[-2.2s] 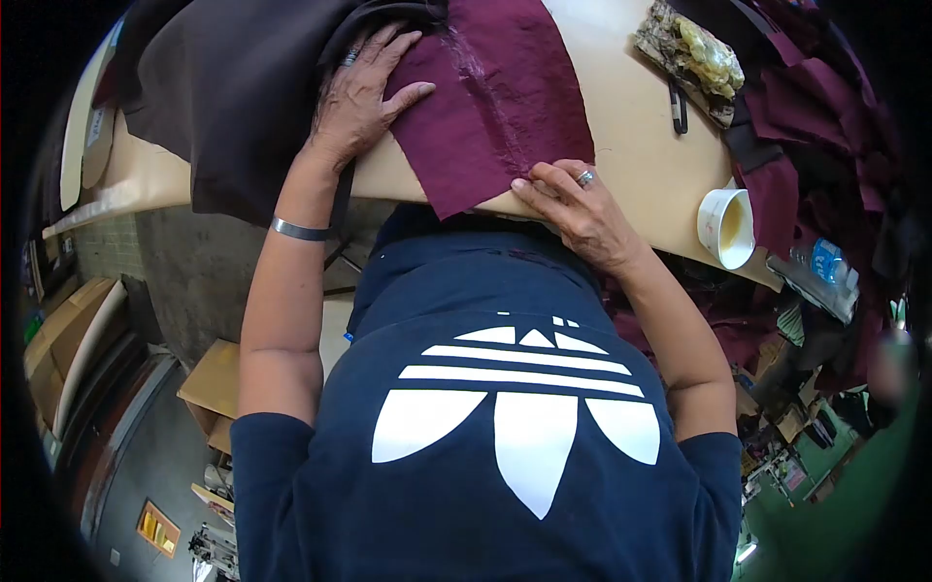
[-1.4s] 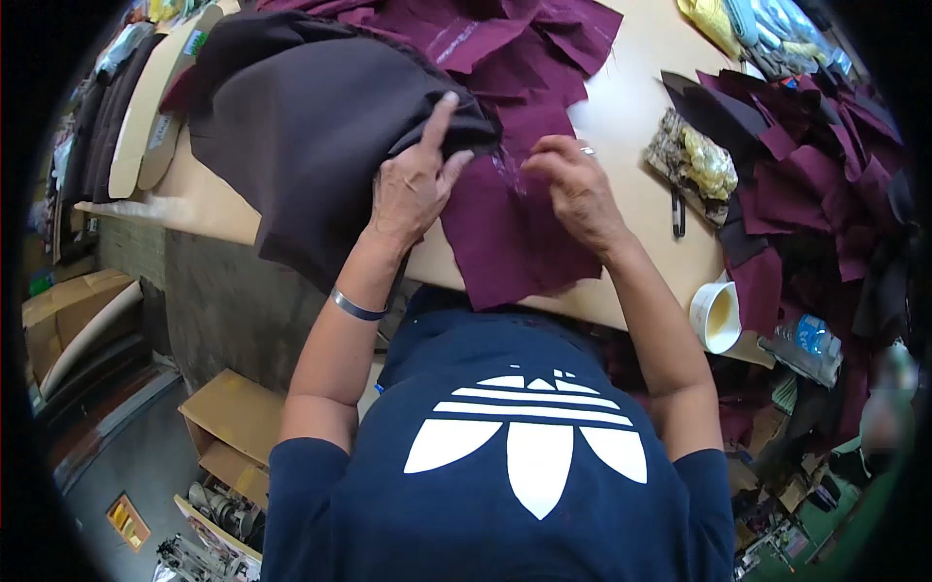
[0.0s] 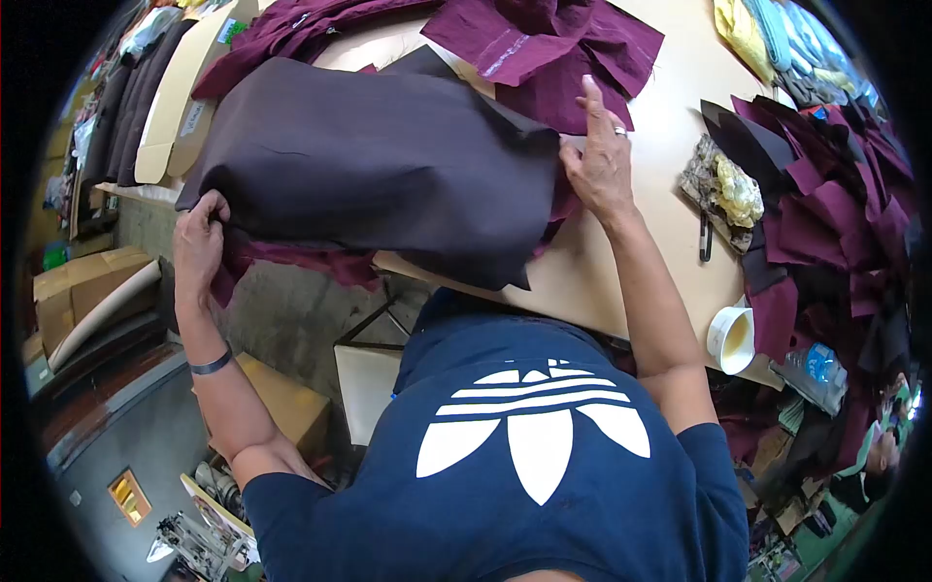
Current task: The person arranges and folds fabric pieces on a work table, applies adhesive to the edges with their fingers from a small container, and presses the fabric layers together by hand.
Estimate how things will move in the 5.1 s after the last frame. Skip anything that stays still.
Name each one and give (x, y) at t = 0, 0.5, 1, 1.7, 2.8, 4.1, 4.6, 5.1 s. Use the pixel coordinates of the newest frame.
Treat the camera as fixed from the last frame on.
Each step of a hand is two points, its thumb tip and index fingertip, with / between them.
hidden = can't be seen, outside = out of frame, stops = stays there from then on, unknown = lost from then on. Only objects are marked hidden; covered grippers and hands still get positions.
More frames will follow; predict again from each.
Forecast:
dark gray fabric piece: (371, 163) (362, 154) (393, 86) (386, 95) (468, 95) (464, 79) (510, 89) (520, 90)
maroon fabric piece: (313, 262) (542, 203) (580, 202) (498, 247) (542, 255) (576, 260) (576, 262) (598, 261)
left hand: (208, 223)/(216, 211) (201, 162)/(207, 153) (251, 72)/(264, 47) (454, 174)/(461, 159) (489, 197)/(485, 175) (541, 217)/(538, 205) (559, 213)/(552, 191) (575, 252)/(587, 240)
right hand: (569, 140)/(593, 78) (570, 206)/(574, 152) (608, 176)/(617, 131) (530, 202)/(570, 118) (616, 126)/(645, 85) (595, 130)/(635, 81) (625, 202)/(652, 154) (707, 207)/(751, 181)

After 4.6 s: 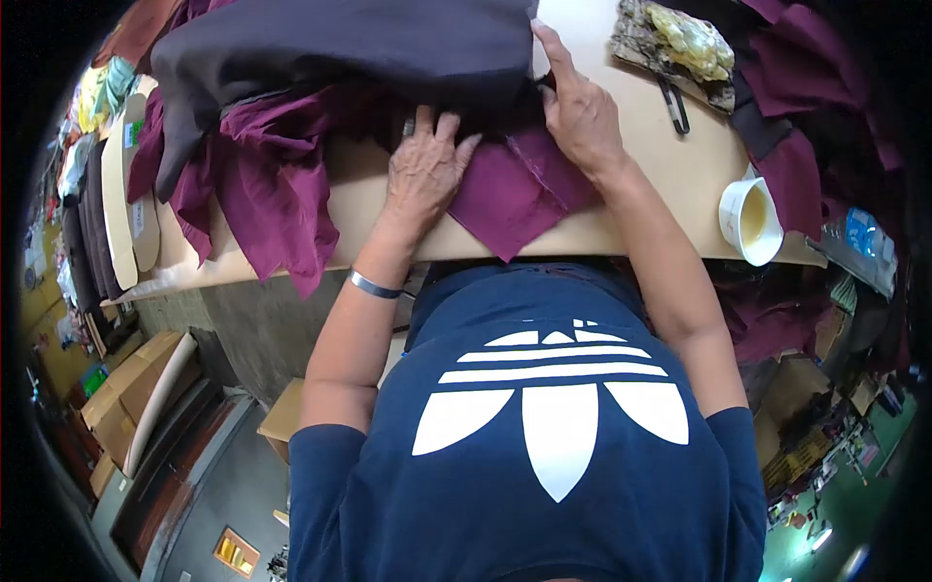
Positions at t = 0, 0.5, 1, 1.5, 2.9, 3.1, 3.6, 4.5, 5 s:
dark gray fabric piece: (349, 47) (360, 41) (360, 41) (360, 41) (360, 41) (360, 41) (360, 41) (358, 50) (378, 53)
maroon fabric piece: (513, 186) (539, 174) (542, 175) (536, 173) (531, 159) (537, 157) (542, 183) (540, 189) (542, 201)
cardboard with yellowish glue lump: (677, 51) (677, 51) (664, 53) (769, 217) stops
left hand: (473, 140)/(454, 120) (509, 175)/(513, 157) (505, 175)/(512, 156) (505, 175)/(515, 157) (536, 225)/(577, 206) (536, 227)/(563, 195) (498, 186)/(532, 155) (488, 164)/(518, 139) (489, 174)/(513, 146)
right hand: (547, 96)/(541, 27) (653, 65)/(687, 10) (686, 87)/(746, 17) (765, 242)/(826, 215) (593, 146)/(589, 102) (593, 145)/(588, 102) (576, 117)/(566, 69) (565, 104)/(555, 37) (570, 112)/(561, 41)

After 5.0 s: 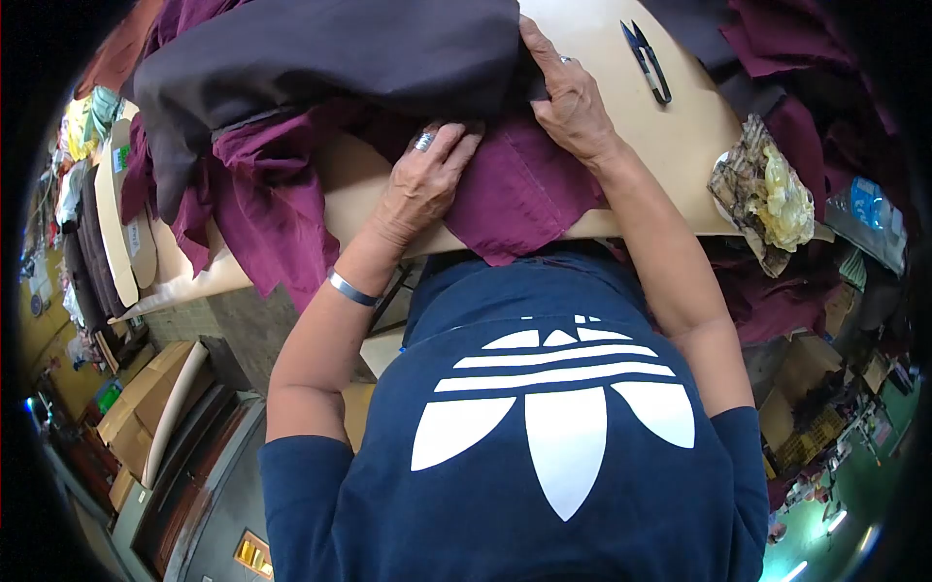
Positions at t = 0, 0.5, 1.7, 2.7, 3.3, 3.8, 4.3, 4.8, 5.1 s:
dark gray fabric piece: (335, 55) (330, 60) (286, 48) (288, 52) (292, 47) (286, 50) (280, 41) stops
maroon fabric piece: (517, 186) (529, 183) (491, 155) (503, 167) (502, 159) (493, 163) (477, 152) (474, 160) (477, 165)
left hand: (460, 163)/(482, 131) (507, 204)/(542, 177) (365, 54)/(365, 53) (442, 135)/(465, 104) (428, 122)/(457, 88) (433, 126)/(459, 98) (405, 41)/(392, 28) (393, 40)/(377, 36) (415, 52)/(382, 48)
right hand: (541, 91)/(519, 18) (537, 92)/(525, 9) (520, 84)/(530, 17) (511, 50)/outside (504, 42)/outside (490, 93)/(469, 63) (473, 124)/(440, 96) (454, 111)/(427, 85) (449, 112)/(417, 86)

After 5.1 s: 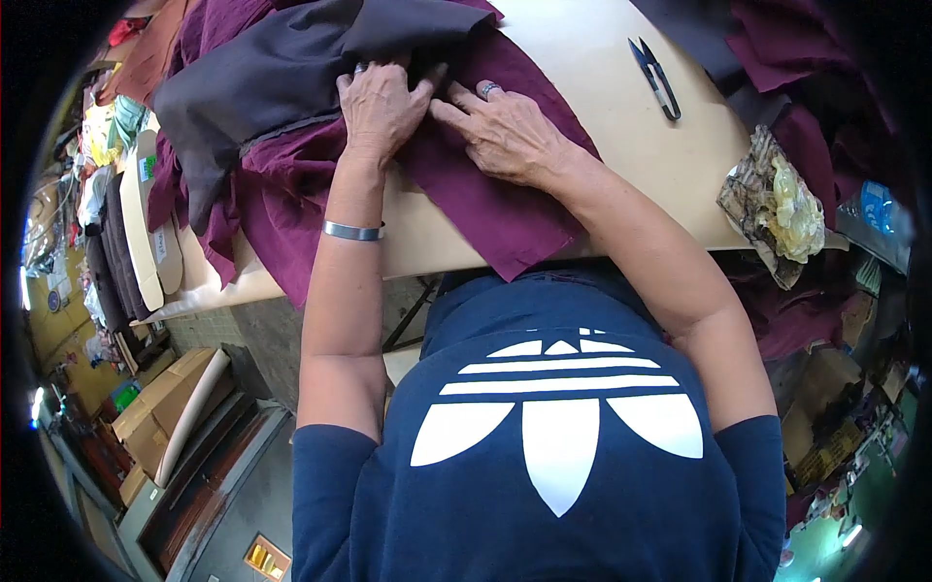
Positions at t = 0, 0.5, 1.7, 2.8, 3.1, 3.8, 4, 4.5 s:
dark gray fabric piece: (306, 65) (304, 71) (305, 56) (302, 65) (303, 70) (315, 47) stops
maroon fabric piece: (495, 186) (499, 205) (489, 174) stops
cardboard with yellowish glue lump: (775, 205) (775, 205) (783, 200) (648, 80) stops
left hand: (433, 77)/(401, 72) (447, 86)/(414, 52) (434, 85)/(405, 51) (443, 100)/(420, 68) (445, 98)/(419, 61) (433, 89)/(408, 58) stops
right hand: (467, 134)/(435, 109) (491, 154)/(456, 127) (783, 232)/(846, 187) (473, 33)/outside (485, 53)/outside (723, 234)/(749, 195) (741, 244)/(764, 207) (750, 269)/(776, 245)

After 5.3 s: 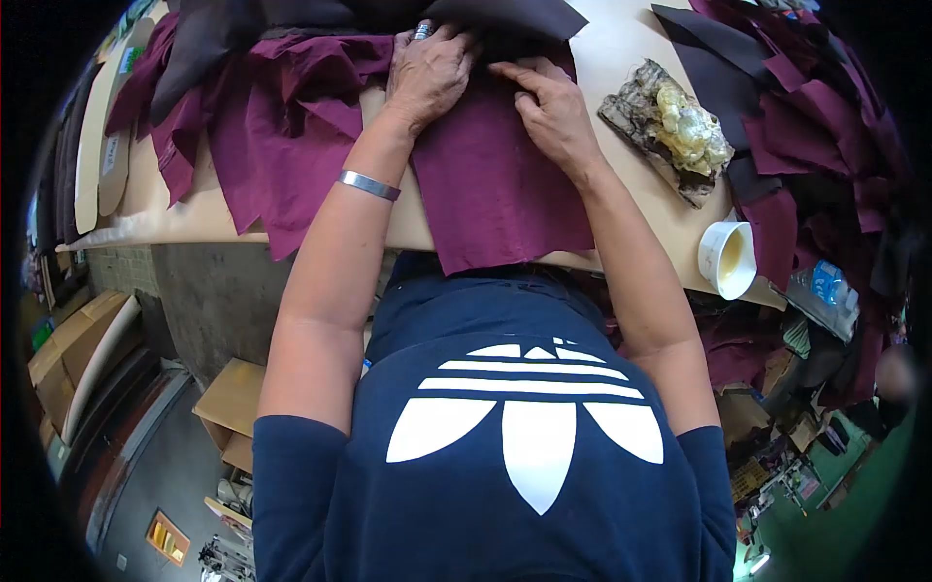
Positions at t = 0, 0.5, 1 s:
dark gray fabric piece: (349, 12) (346, 19) (217, 40)
right hand: (523, 92)/(494, 69) (525, 128)/(498, 116) (537, 178)/(516, 161)

